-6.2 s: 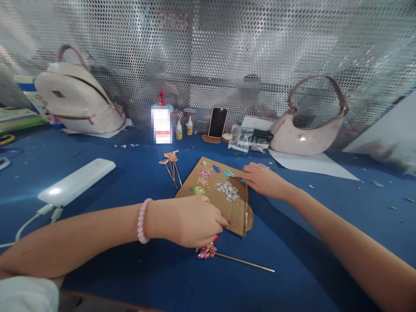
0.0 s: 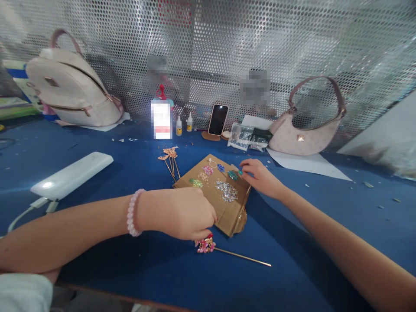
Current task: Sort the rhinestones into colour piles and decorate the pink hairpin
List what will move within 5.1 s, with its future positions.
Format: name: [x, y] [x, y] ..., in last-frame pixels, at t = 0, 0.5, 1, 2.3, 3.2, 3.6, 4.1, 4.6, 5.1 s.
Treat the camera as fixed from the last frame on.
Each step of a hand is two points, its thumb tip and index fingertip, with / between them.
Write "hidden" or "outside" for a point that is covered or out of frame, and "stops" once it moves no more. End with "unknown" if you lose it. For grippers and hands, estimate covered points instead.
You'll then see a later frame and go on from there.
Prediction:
brown cardboard tray with rhinestones: hidden [216, 192] [222, 198] stops
metal tweezers: [242, 171] [242, 170] [246, 175] [237, 193] [234, 197] [239, 195] stops
right hand: [242, 173]/[244, 181] [244, 171]/[245, 178] [246, 173]/[250, 181] [232, 195]/[232, 198] [230, 200]/[229, 204] [236, 199]/[234, 203] stops

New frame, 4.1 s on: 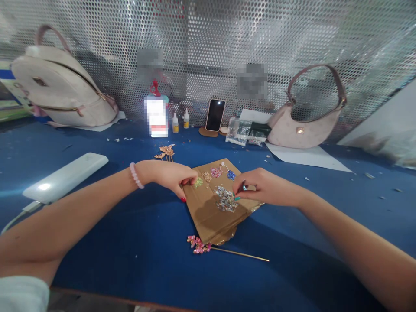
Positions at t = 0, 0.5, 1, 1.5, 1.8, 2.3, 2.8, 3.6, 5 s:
brown cardboard tray with rhinestones: [219, 197] [219, 197] [220, 196] [220, 197] [221, 196] [220, 196] [220, 196] [221, 196] [228, 205]
metal tweezers: [239, 190] [240, 192] [240, 190] [237, 182] [237, 184] [234, 184] [234, 184] [231, 182] [242, 192]
left hand: [185, 200]/[188, 187] [185, 196]/[188, 188] [196, 184]/[202, 181] [198, 187]/[207, 188] [197, 188]/[207, 188] [199, 183]/[208, 187] [194, 181]/[207, 186] [199, 177]/[211, 168] [207, 194]/[217, 188]
right hand: [235, 194]/[234, 197] [236, 196]/[236, 200] [236, 196]/[235, 199] [235, 185]/[234, 189] [232, 185]/[236, 190] [231, 187]/[237, 192] [231, 188]/[236, 193] [232, 184]/[230, 189] [249, 194]/[243, 192]

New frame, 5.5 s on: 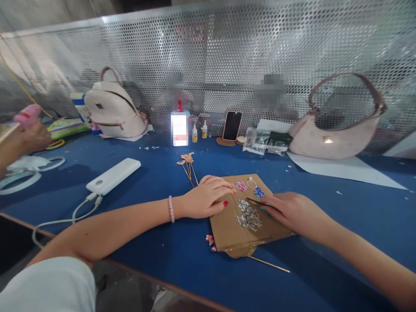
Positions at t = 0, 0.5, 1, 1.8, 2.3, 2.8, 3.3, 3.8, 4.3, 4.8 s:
left hand: [224, 202]/[234, 196] [223, 204]/[235, 197] [224, 203]/[234, 197] [222, 200]/[233, 195] [222, 201]/[233, 196] [222, 202]/[233, 197] [222, 201]/[232, 196] [221, 197]/[229, 188] [221, 195]/[226, 184] [221, 196]/[227, 184]

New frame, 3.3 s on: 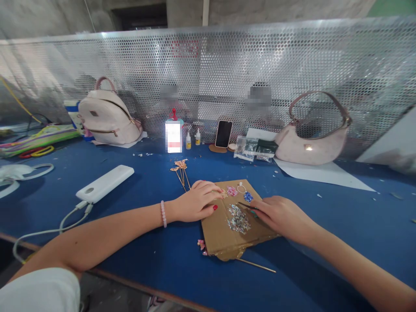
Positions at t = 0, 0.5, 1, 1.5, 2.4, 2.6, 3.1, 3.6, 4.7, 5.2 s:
left hand: [214, 206]/[223, 201] [213, 202]/[221, 193] stops

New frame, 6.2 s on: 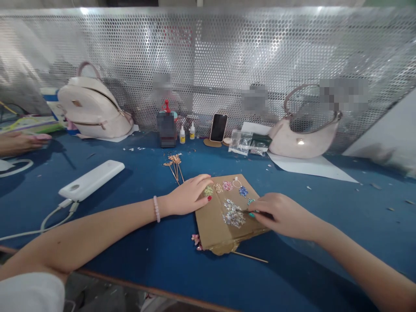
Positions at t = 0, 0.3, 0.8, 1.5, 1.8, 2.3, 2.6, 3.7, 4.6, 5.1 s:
metal tweezers: [250, 211] [254, 214] [257, 196] [249, 204] [248, 205] [248, 206] [248, 205] [250, 201] [217, 179] [243, 196]
left hand: [209, 198]/[214, 184] [212, 209]/[220, 197] [222, 259]/[232, 253] stops
right hand: [254, 211]/[250, 217] [255, 212]/[248, 218] [257, 196]/[253, 199] [245, 208]/[246, 212] [245, 208]/[247, 212] [245, 208]/[247, 213] [245, 208]/[247, 213] [245, 201]/[249, 205] [214, 181]/[218, 184] [240, 198]/[241, 200]

